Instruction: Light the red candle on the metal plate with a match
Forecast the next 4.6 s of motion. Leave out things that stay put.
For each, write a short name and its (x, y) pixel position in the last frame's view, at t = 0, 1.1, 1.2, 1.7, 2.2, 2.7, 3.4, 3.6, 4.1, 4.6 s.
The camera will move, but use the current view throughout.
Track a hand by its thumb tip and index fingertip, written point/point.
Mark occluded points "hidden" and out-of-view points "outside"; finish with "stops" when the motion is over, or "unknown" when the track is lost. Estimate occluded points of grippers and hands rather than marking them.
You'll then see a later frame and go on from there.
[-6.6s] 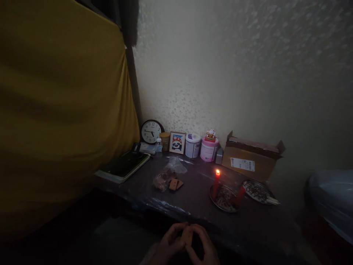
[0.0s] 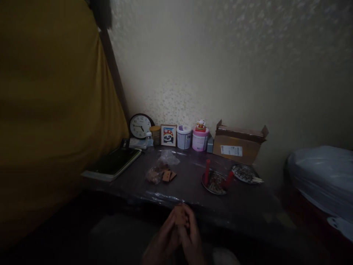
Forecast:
small brown matchbox: (180, 216) (182, 229) (181, 229) (181, 231) (181, 232) (181, 230) (181, 228) (180, 227) (179, 225) (176, 223)
wooden matchstick: hidden hidden hidden hidden hidden (191, 220) (194, 217) (193, 219) (189, 224) (184, 228)
right hand: (180, 220)/(181, 206) (191, 215)/(190, 216) (190, 218)/(189, 218) (190, 220)/(188, 223) (192, 222)/(189, 228) (196, 220)/(193, 225) (193, 221)/(195, 224) (194, 222)/(196, 226) (191, 226)/(190, 228) (184, 234)/(183, 239)

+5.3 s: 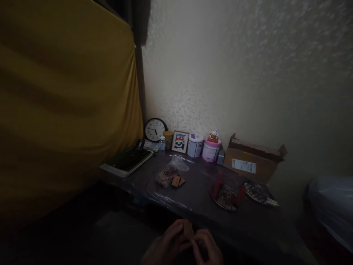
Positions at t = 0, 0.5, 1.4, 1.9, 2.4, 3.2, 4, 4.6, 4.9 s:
small brown matchbox: (188, 231) (188, 235) (190, 236) (188, 234) (183, 228) (191, 221) (193, 219) stops
wooden matchstick: (192, 238) (192, 237) (209, 225) (205, 229) (210, 226) (198, 218) (198, 217) (202, 216) (207, 214)
left hand: (179, 228)/(187, 226) (183, 235)/(190, 224) (179, 231)/(189, 226) (179, 231)/(188, 226) (175, 228)/(182, 221) (184, 224)/(189, 214) unknown
right hand: (194, 239)/(193, 243) (195, 238)/(194, 243) (206, 228)/(207, 222) (209, 227)/(207, 224) (216, 224)/(212, 226) (205, 227)/(202, 220) (206, 228)/(201, 220) (209, 226)/(205, 220) (215, 224)/(211, 219)

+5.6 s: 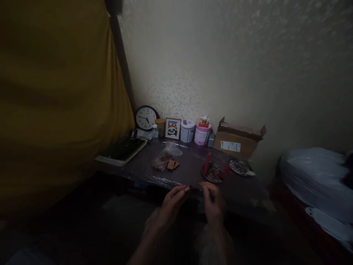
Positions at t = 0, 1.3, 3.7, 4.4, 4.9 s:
small brown matchbox: (186, 190) (186, 190) (173, 197) stops
wooden matchstick: (201, 185) (192, 189) (209, 178) (211, 177) (213, 173)
left hand: (184, 191)/(185, 187) (183, 191)/(185, 187) (171, 198)/(174, 195) stops
right hand: (205, 188)/(203, 186) (199, 193)/(196, 189) (216, 181)/(218, 176) (215, 177)/(214, 178) (219, 173)/(218, 174)

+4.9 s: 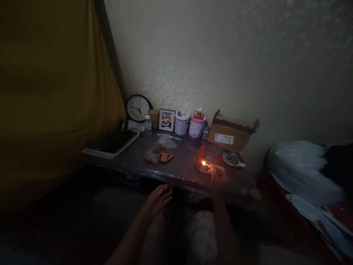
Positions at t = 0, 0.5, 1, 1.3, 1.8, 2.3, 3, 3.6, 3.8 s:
wooden matchstick: (207, 165) (210, 156) (210, 148) (210, 147) stops
right hand: (212, 165)/(211, 166) (215, 159)/(215, 159) (215, 149)/(215, 151) (215, 147)/(214, 150) (213, 147)/(213, 149) stops

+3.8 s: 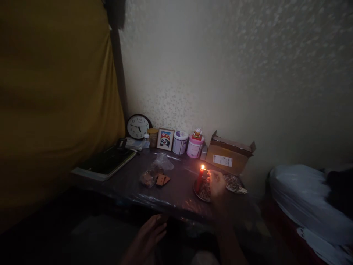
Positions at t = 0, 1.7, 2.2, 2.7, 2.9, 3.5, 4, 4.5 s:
wooden matchstick: (206, 170) hidden hidden (244, 189) (243, 189) (244, 190) hidden hidden
left hand: (155, 221)/(160, 217) (153, 224)/(158, 218) (156, 222)/(161, 217) (159, 220)/(165, 216) (158, 218)/(164, 215) (158, 217)/(165, 214) (159, 222)/(165, 215) (162, 224)/(167, 217)

